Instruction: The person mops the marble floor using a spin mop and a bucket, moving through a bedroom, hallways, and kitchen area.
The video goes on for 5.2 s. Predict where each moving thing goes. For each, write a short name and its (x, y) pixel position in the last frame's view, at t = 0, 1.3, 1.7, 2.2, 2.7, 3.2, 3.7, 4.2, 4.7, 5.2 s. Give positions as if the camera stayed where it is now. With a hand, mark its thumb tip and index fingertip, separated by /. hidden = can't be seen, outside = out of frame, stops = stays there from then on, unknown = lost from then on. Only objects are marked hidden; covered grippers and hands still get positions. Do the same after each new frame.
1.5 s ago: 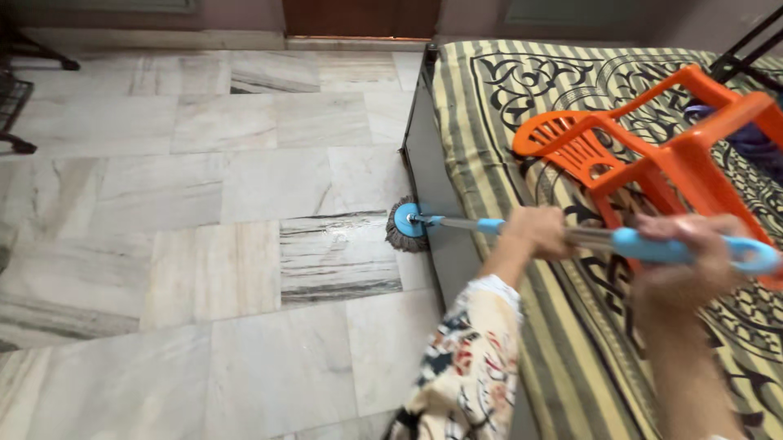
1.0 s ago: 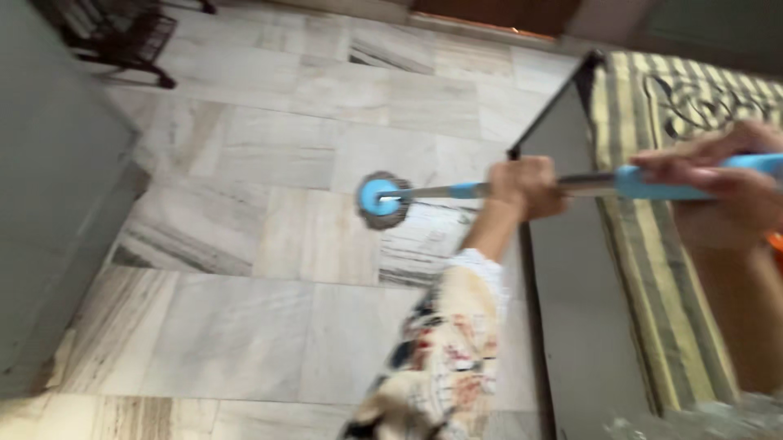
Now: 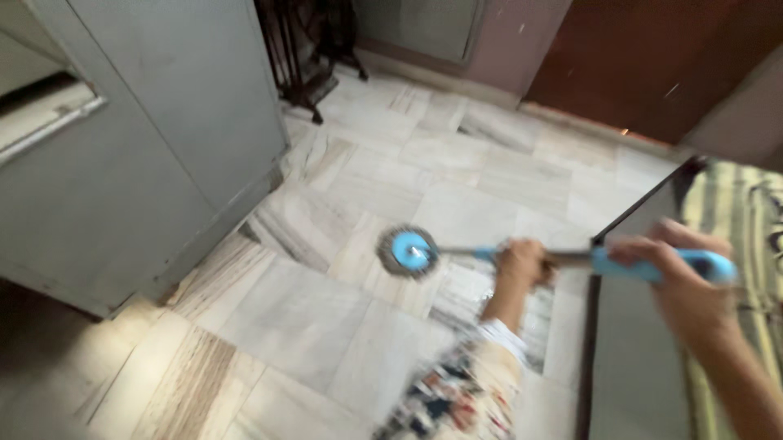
blue and steel spin mop: (488, 254) (201, 254) (291, 305) outside outside (120, 385) outside outside outside outside
left hand: (550, 267)/(538, 259) (277, 253)/(274, 251) (366, 289)/(359, 284) outside outside (205, 343)/(204, 338) (300, 399)/(295, 387) outside outside outside
right hand: (634, 249)/(621, 252) (256, 238)/(259, 254) (380, 292)/(378, 310) outside outside outside outside unknown

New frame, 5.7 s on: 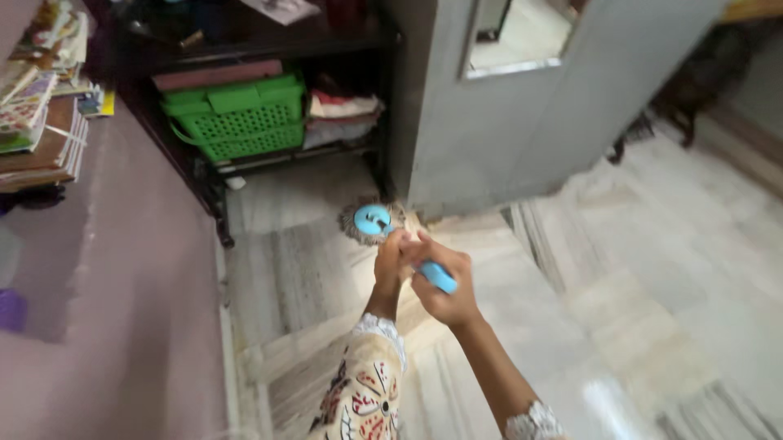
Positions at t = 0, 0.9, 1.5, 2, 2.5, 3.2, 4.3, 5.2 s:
blue and steel spin mop: (401, 242) (398, 161) (326, 162) (263, 205) (459, 222) (362, 237) (410, 337) (275, 215)
left hand: (422, 232)/(416, 233) (446, 172)/(442, 161) (384, 176)/(381, 177) (321, 218)/(315, 214) (552, 211)/(521, 202) (431, 221)/(424, 219) (484, 324)/(469, 317) (320, 232)/(313, 221)
right hand: (424, 267)/(420, 261) (503, 109)/(504, 126) (399, 160)/(394, 156) (312, 217)/(317, 220) (525, 204)/(536, 202) (419, 195)/(427, 191) (587, 365)/(587, 373) (312, 237)/(316, 235)

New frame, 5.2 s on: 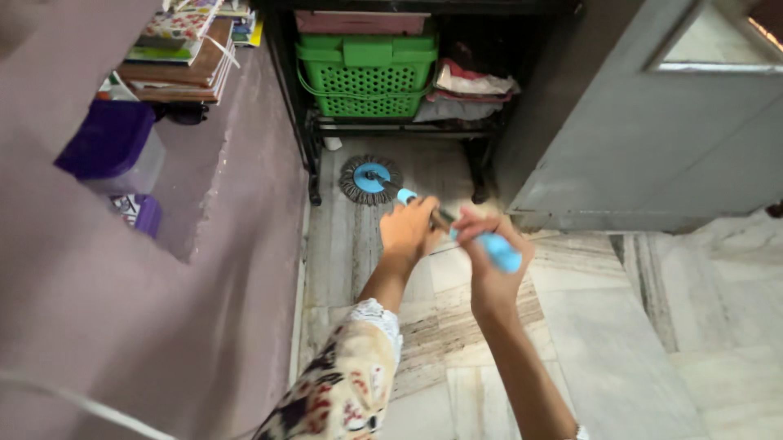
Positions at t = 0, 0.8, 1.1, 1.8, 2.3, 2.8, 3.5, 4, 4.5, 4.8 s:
blue and steel spin mop: (407, 198) (509, 288) (504, 377) (379, 291) outside hidden outside (353, 436) outside hidden
left hand: (437, 227)/(432, 213) (496, 273)/(477, 271) (469, 356)/(458, 342) (423, 281)/(421, 274) outside unknown
right hand: (461, 235)/(465, 233) (699, 260)/(690, 290) outside (448, 370)/(444, 379) outside unknown

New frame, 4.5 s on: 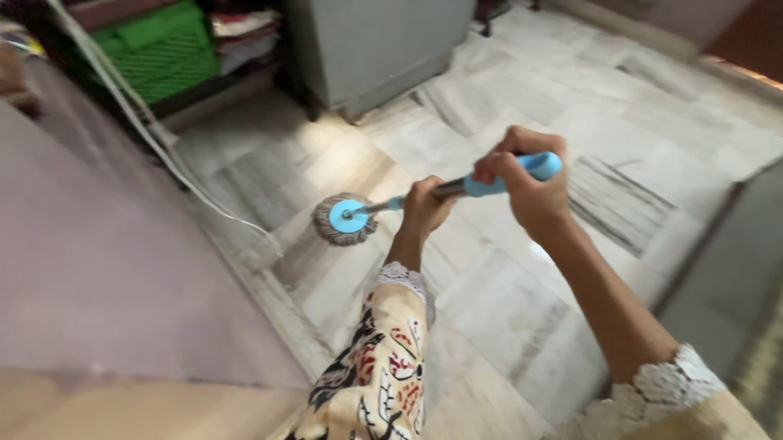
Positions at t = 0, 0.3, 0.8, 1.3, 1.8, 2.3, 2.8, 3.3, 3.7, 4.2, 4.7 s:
blue and steel spin mop: (398, 203) (607, 275) (757, 323) (365, 196) (296, 288) outside outside (342, 328) (250, 344) outside outside
left hand: (462, 193)/(450, 192) (701, 279)/(666, 270) (757, 332)/(715, 319) (400, 199)/(390, 205) (363, 275)/(352, 274) outside outside (385, 316)/(376, 310) (344, 342)/(334, 332) outside outside
right hand: (498, 161)/(500, 174) outside outside (338, 147)/(340, 138) (358, 307)/(364, 312) outside outside (315, 395)/(327, 384) outside unknown

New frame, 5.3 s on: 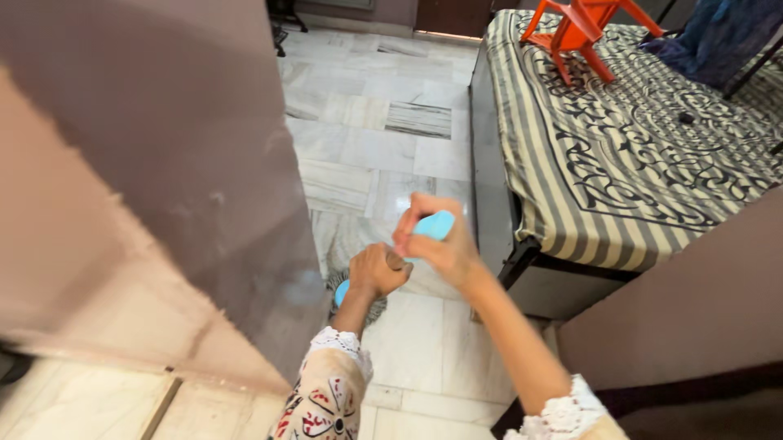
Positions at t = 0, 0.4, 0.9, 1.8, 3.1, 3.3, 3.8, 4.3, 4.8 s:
blue and steel spin mop: (399, 257) (436, 329) (673, 422) (588, 332) outside outside outside (382, 393) outside
left hand: (411, 265)/(396, 265) (483, 315)/(475, 307) (718, 404)/(703, 396) (570, 331)/(553, 321) outside/(740, 427) outside outside/(615, 425) (398, 369)/(390, 364) (456, 412)/(442, 394)
right hand: (408, 241)/(414, 238) (519, 330)/(529, 334) outside (679, 309)/(677, 304) outside outside outside outside/(407, 435) outside

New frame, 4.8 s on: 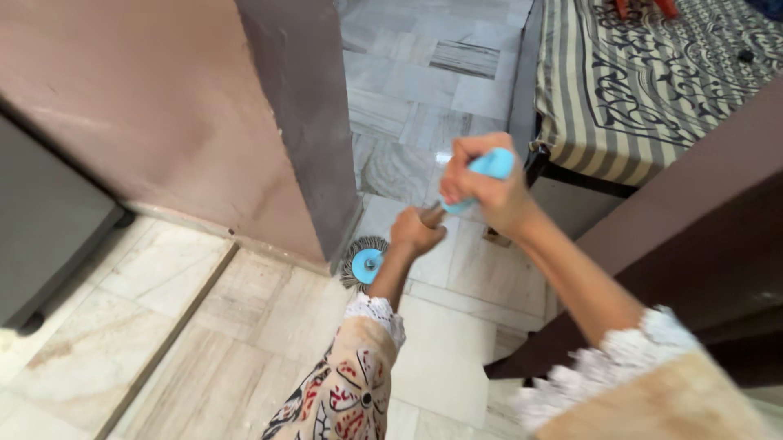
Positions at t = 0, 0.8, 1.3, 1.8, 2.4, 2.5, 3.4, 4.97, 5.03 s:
blue and steel spin mop: (432, 215) (635, 377) outside hidden hidden hidden hidden hidden hidden
left hand: (443, 227)/(436, 220) (719, 347)/(698, 325) (423, 369)/(405, 361) outside unknown
right hand: (460, 178)/(468, 182) outside (221, 422)/outside unknown

